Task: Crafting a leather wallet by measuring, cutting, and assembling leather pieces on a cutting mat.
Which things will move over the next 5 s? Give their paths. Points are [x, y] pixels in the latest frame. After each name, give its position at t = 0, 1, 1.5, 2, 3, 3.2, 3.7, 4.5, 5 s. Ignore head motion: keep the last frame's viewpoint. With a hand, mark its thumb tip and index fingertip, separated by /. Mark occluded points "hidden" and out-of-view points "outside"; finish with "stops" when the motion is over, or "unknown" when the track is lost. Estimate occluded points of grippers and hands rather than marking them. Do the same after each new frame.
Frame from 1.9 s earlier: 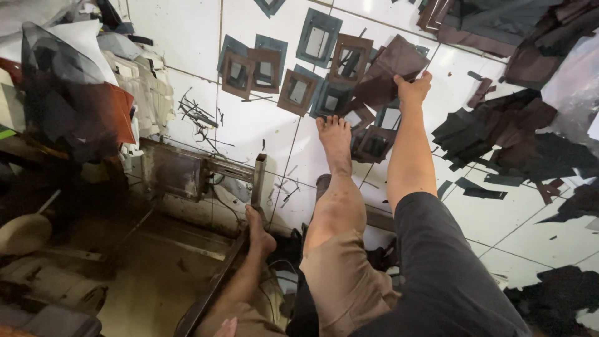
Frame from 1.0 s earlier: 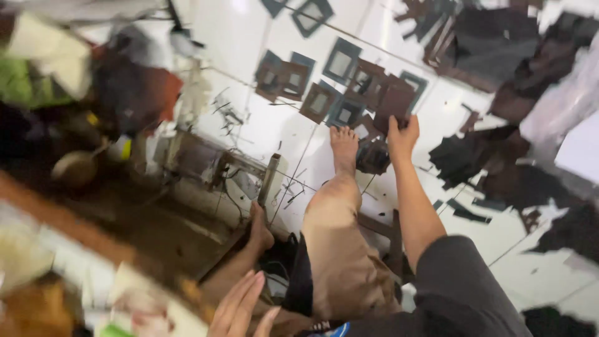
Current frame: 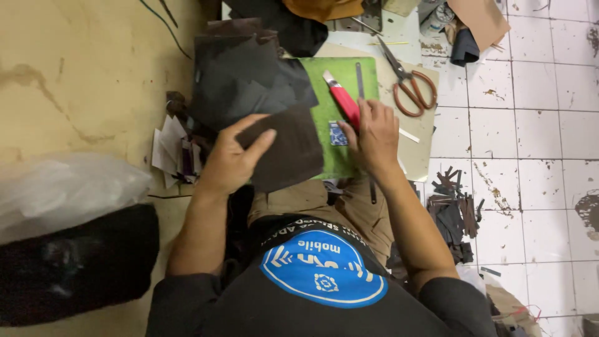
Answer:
brown leather wallet panel: [284, 148] [335, 123] [335, 127] [329, 132] [325, 129] [325, 128] [325, 125] [328, 121] [327, 112]
red utility knife: [343, 98] [427, 178] [406, 186] [367, 175] [360, 187] [360, 186] [362, 193] [367, 195] [376, 192]
metal ruler with blue card attached: [365, 131] [409, 105] [386, 112] [345, 110] [347, 115] [347, 114] [348, 120] [350, 122] [360, 120]
left hand: [275, 135]/[276, 121] [333, 101]/[335, 76] [334, 122]/[333, 81] [333, 109]/[333, 85] [337, 113]/[336, 85] [338, 115]/[340, 89] [338, 121]/[342, 91] [333, 112]/[335, 82] [332, 77]/[335, 62]
right hand: [342, 123]/[360, 101] [410, 168]/[421, 156] [386, 176]/[399, 160] [353, 173]/[362, 156] [354, 189]/[361, 163] [354, 188]/[360, 162] [356, 195]/[361, 167] [360, 194]/[365, 169] [365, 188]/[374, 165]

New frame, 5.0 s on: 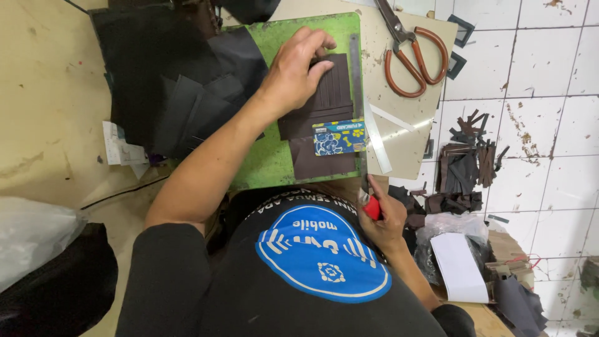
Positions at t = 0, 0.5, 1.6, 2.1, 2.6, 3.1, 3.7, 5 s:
red utility knife: [371, 206] [364, 206] [358, 205] stops
metal ruler with blue card attached: [359, 120] [349, 119] [345, 119] stops
left hand: [326, 66]/[330, 48] [330, 90]/[333, 69] [326, 107]/[333, 81] stops
right hand: [359, 198]/[372, 176] [354, 195]/[363, 176] [349, 204]/[357, 179] stops

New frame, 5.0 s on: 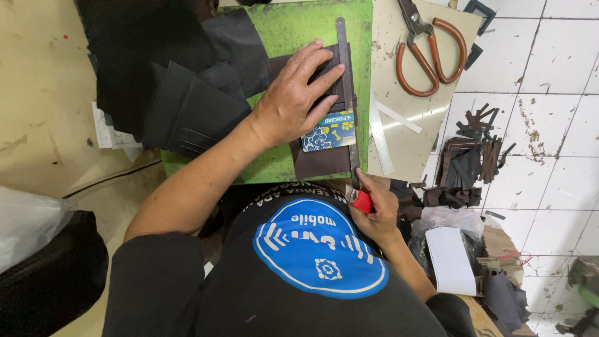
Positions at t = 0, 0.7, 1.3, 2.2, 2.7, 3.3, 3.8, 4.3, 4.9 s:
red utility knife: [360, 200] [359, 198] [358, 198] [357, 197] [359, 196] [356, 197] [353, 194] [348, 194] [345, 192]
left hand: [333, 95]/[341, 67] [332, 95]/[340, 67] [333, 96]/[341, 68] [334, 96]/[342, 68] [328, 91]/[343, 68] [330, 92]/[344, 69] [330, 91]/[345, 68] [339, 96]/[346, 66] [351, 127]/[346, 64]

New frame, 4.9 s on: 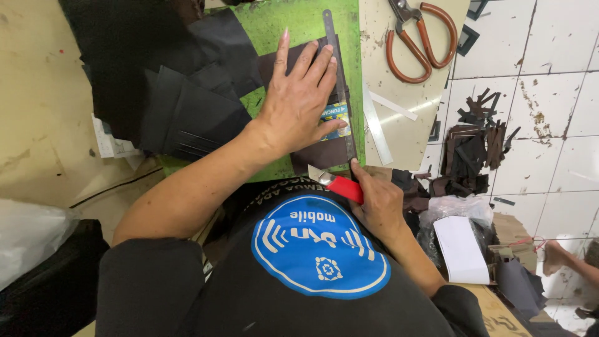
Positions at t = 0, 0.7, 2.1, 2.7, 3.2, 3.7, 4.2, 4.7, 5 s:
red utility knife: [343, 187] [372, 187] [342, 70] [351, 128] [364, 189] [380, 128] [345, 67] [357, 151] [373, 106]
right hand: [354, 195]/[355, 161] [365, 188]/[370, 159] [342, 105]/[349, 61] [352, 161]/[359, 123] [362, 217]/[372, 186] [372, 159]/[388, 118] [347, 105]/[351, 56] [359, 181]/[365, 146] [370, 142]/[379, 95]

